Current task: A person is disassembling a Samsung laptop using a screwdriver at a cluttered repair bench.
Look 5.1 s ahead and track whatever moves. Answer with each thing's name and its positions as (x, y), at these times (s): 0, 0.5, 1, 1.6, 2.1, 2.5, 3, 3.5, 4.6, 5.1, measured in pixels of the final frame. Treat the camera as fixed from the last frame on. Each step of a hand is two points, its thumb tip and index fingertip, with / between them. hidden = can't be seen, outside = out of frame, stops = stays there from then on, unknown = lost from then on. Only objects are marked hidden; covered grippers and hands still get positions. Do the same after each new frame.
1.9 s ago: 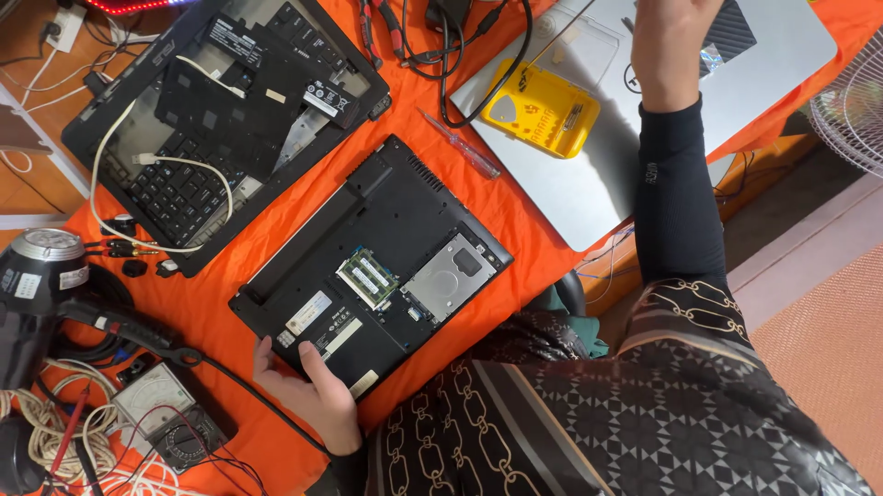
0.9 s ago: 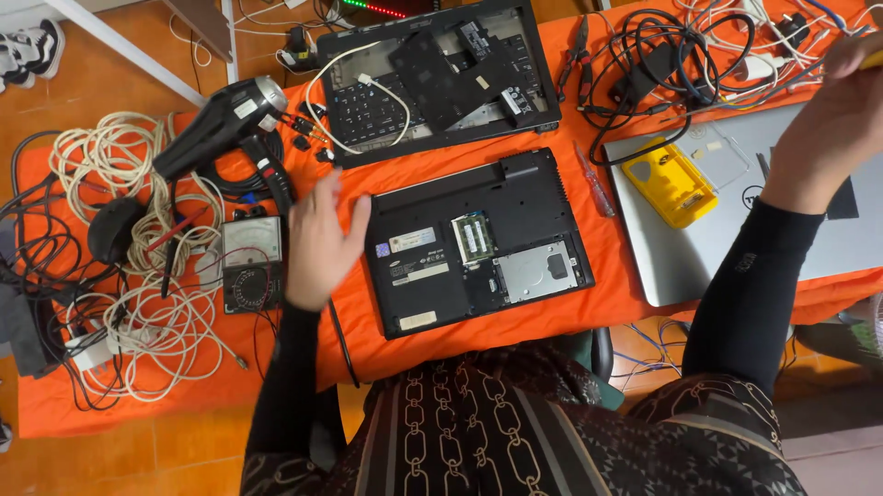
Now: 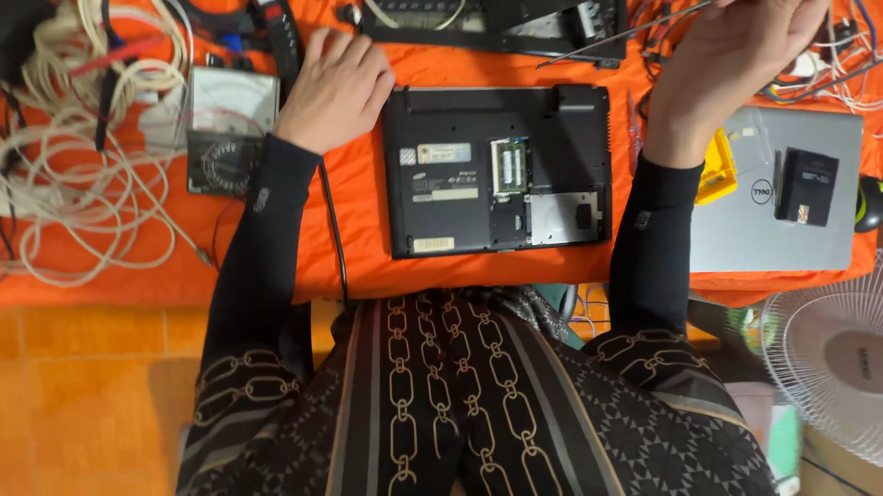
yellow and red handled screwdriver: (676, 17) (542, 53) (479, 70) (478, 72) (435, 81) (376, 105) hidden hidden hidden hidden
left hand: (387, 77)/(373, 76) (386, 78)/(374, 66) (382, 75)/(369, 74) (384, 73)/(369, 70) (385, 71)/(371, 69) (392, 104)/(390, 68) (388, 105)/(383, 67) (398, 107)/(393, 89) (411, 90)/(398, 89) (416, 84)/(409, 74)
right hand: outside (614, 17)/(587, 21) (530, 30)/(516, 37) (522, 36)/(513, 45) (449, 73)/(444, 63) (371, 132)/(350, 90) (374, 136)/(348, 100) (381, 149)/(357, 131) (406, 168)/(391, 147) (403, 166)/(388, 140)

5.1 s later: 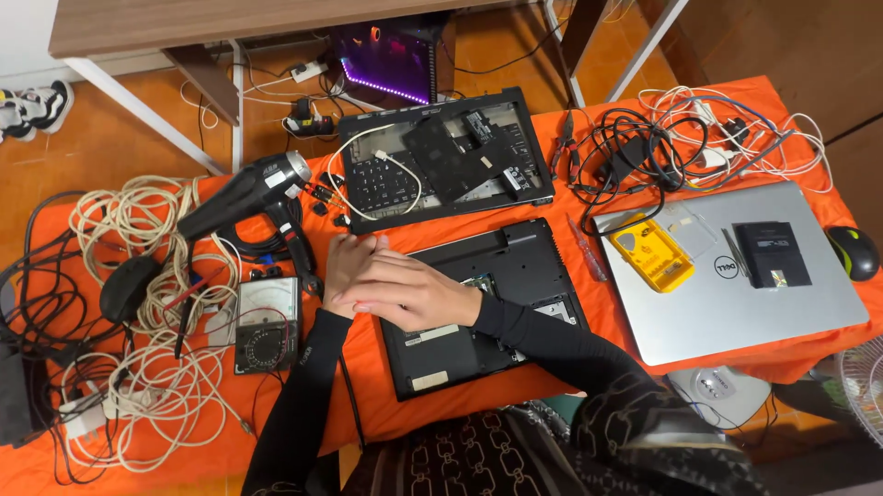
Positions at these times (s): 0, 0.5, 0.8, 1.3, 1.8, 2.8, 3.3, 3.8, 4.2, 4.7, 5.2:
yellow and red handled screwdriver: hidden hidden (336, 295) (343, 289) (350, 283) (354, 278) (356, 276) (367, 271) (375, 268) (364, 268) (372, 268)
right hand: (361, 314)/(342, 298) (356, 302)/(335, 286) (337, 310)/(316, 295) (351, 307)/(323, 303) (353, 292)/(327, 284) (359, 283)/(336, 278) (367, 280)/(326, 276) (363, 291)/(340, 282) (377, 274)/(342, 268) (377, 274)/(334, 266) (386, 267)/(349, 266)

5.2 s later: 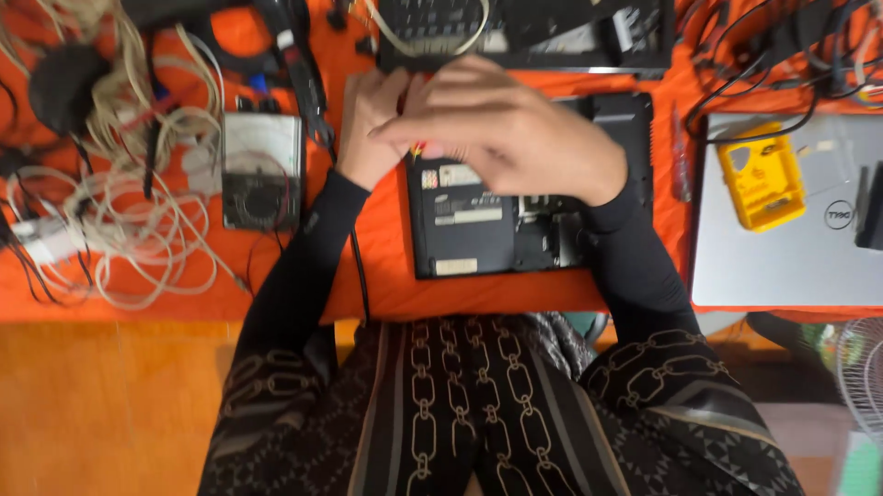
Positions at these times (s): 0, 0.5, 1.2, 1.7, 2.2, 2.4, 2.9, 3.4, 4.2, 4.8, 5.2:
left hand: (422, 95)/(416, 89) (417, 92)/(401, 108) (422, 93)/(405, 107) (424, 108)/(414, 97) (428, 108)/(416, 100) (424, 113)/(411, 106) (430, 119)/(421, 105) (430, 121)/(420, 107) (432, 118)/(423, 97) (431, 120)/(421, 103) (430, 122)/(417, 108)
right hand: (436, 150)/(388, 141) (410, 159)/(380, 130) (412, 196)/(365, 179) (412, 184)/(363, 164) (411, 180)/(366, 163) (405, 188)/(371, 176) (404, 188)/(373, 167) (402, 189)/(364, 165) (406, 183)/(358, 151) (404, 191)/(368, 170) (413, 184)/(372, 165)

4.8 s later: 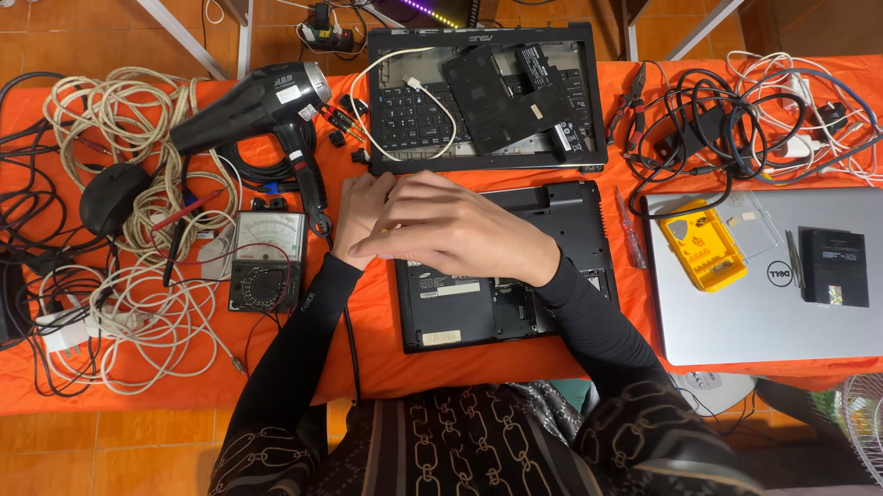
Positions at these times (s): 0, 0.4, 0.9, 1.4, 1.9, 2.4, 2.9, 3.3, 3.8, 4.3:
left hand: (414, 207)/(405, 194) (414, 208)/(402, 199) (412, 200)/(398, 198) (407, 190)/(397, 195) (405, 196)/(397, 199) (399, 187)/(389, 200) (403, 182)/(390, 192) (412, 202)/(402, 188) (411, 209)/(397, 195) (405, 223)/(391, 195)
right hand: (389, 263)/(358, 248) (395, 257)/(361, 244) (389, 269)/(359, 258) (389, 270)/(361, 256) (395, 271)/(368, 252) (386, 270)/(365, 248) (379, 281)/(352, 252) (376, 269)/(348, 254) (379, 262)/(345, 246) (384, 263)/(357, 246)

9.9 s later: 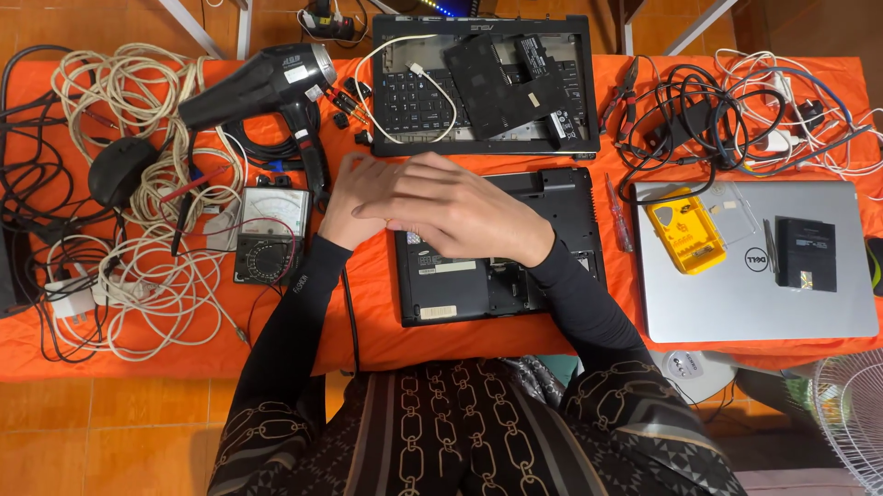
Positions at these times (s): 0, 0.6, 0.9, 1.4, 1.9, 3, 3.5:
yellow and red handled screwdriver: hidden hidden hidden hidden (392, 213) hidden (393, 182)
left hand: (407, 195)/(402, 175) (408, 193)/(397, 177) (406, 193)/(398, 176) (404, 190)/(397, 175) (408, 193)/(403, 168) (386, 187)/(382, 185) (408, 194)/(396, 204)
right hand: (396, 229)/(362, 210) (402, 224)/(363, 215) (396, 230)/(360, 216) (387, 234)/(361, 211) (390, 229)/(361, 201) (414, 205)/(391, 170) (817, 230)/(833, 219)

